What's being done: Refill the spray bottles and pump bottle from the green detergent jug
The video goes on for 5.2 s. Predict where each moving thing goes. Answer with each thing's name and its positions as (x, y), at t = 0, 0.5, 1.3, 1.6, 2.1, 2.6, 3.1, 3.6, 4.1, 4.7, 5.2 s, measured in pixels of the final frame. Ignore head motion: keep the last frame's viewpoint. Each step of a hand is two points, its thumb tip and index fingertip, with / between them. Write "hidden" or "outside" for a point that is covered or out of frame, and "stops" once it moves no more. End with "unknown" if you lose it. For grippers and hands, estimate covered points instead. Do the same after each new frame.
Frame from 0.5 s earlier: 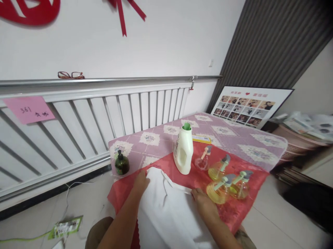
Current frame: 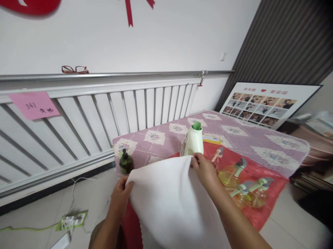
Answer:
white cloth with zigzag edges: (172, 204) (164, 203) (165, 202) (166, 191) (173, 216) (164, 215) (163, 214) (169, 218) (171, 228) (171, 217) (171, 217)
right hand: (192, 158)/(191, 158) (181, 171)/(179, 164) (215, 231)/(204, 218) (212, 218)/(202, 208) (233, 233)/(218, 217) (228, 235)/(215, 221) (221, 232)/(208, 222) (224, 220)/(216, 214) (228, 242)/(218, 230) (203, 243)/(199, 233) unknown

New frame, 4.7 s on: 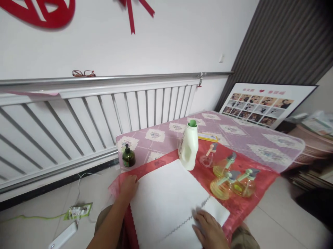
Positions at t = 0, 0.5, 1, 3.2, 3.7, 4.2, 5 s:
dark green pump bottle: (129, 157) (129, 156) (133, 155) (139, 173) stops
pale green detergent jug: (189, 146) (189, 146) (189, 146) (190, 166) (192, 169) (190, 169) (182, 197)
left hand: (136, 181)/(137, 183) (132, 157)/(124, 148) (137, 157)/(132, 149) unknown

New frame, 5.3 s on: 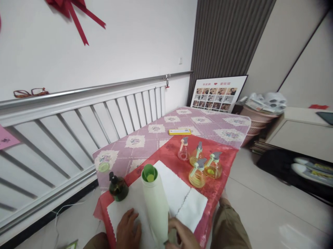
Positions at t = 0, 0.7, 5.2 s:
pale green detergent jug: (155, 206) (157, 200) (157, 200)
ribbed yellow spray bottle: (197, 178) (195, 178) (118, 198)
gray spray trigger head: (200, 164) (196, 164) (191, 186)
left hand: (136, 223)/(137, 214) (136, 223)/(137, 213) (108, 214)/(108, 191)
right hand: (173, 230)/(171, 225) (194, 169)/(197, 164) (179, 186)/(183, 182)

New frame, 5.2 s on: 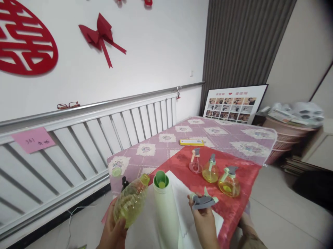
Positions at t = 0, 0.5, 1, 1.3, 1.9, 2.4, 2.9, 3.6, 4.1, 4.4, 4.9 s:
ribbed yellow spray bottle: (130, 202) (132, 191) (133, 187) (133, 183) (133, 181) (132, 179) (132, 177) stops
gray spray trigger head: (203, 201) (198, 214) (196, 214) stops
left hand: (123, 213)/(122, 194) (125, 197)/(123, 179) (126, 189)/(123, 174) (128, 186)/(122, 172) (128, 181)/(121, 167) (126, 181)/(119, 164) (127, 179)/(120, 162) (128, 179)/(121, 160) stops
right hand: (190, 199)/(194, 196) (187, 211)/(191, 206) (186, 211)/(190, 206) (187, 212)/(189, 206) (187, 212)/(189, 207) stops

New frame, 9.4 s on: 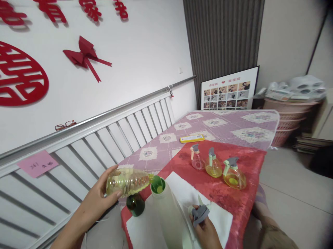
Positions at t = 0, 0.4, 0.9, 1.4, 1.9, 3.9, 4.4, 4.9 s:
ribbed yellow spray bottle: (128, 181) (128, 180) (129, 179) (129, 177) (132, 173) (137, 225) (134, 226) (131, 227)
gray spray trigger head: (200, 214) (200, 214) (200, 214) (200, 214) (199, 214) (172, 160) (131, 174) (121, 194)
left hand: (120, 187)/(116, 165) (121, 185)/(117, 164) (121, 184)/(118, 162) (123, 181)/(121, 158) (129, 177)/(127, 151) (128, 233)/(131, 216) unknown
right hand: (190, 215)/(192, 208) (190, 216)/(192, 208) (191, 215)/(192, 207) (191, 215)/(192, 207) (190, 216)/(191, 207) (165, 170)/(172, 177) (121, 191)/(130, 181) (111, 211)/(118, 199)

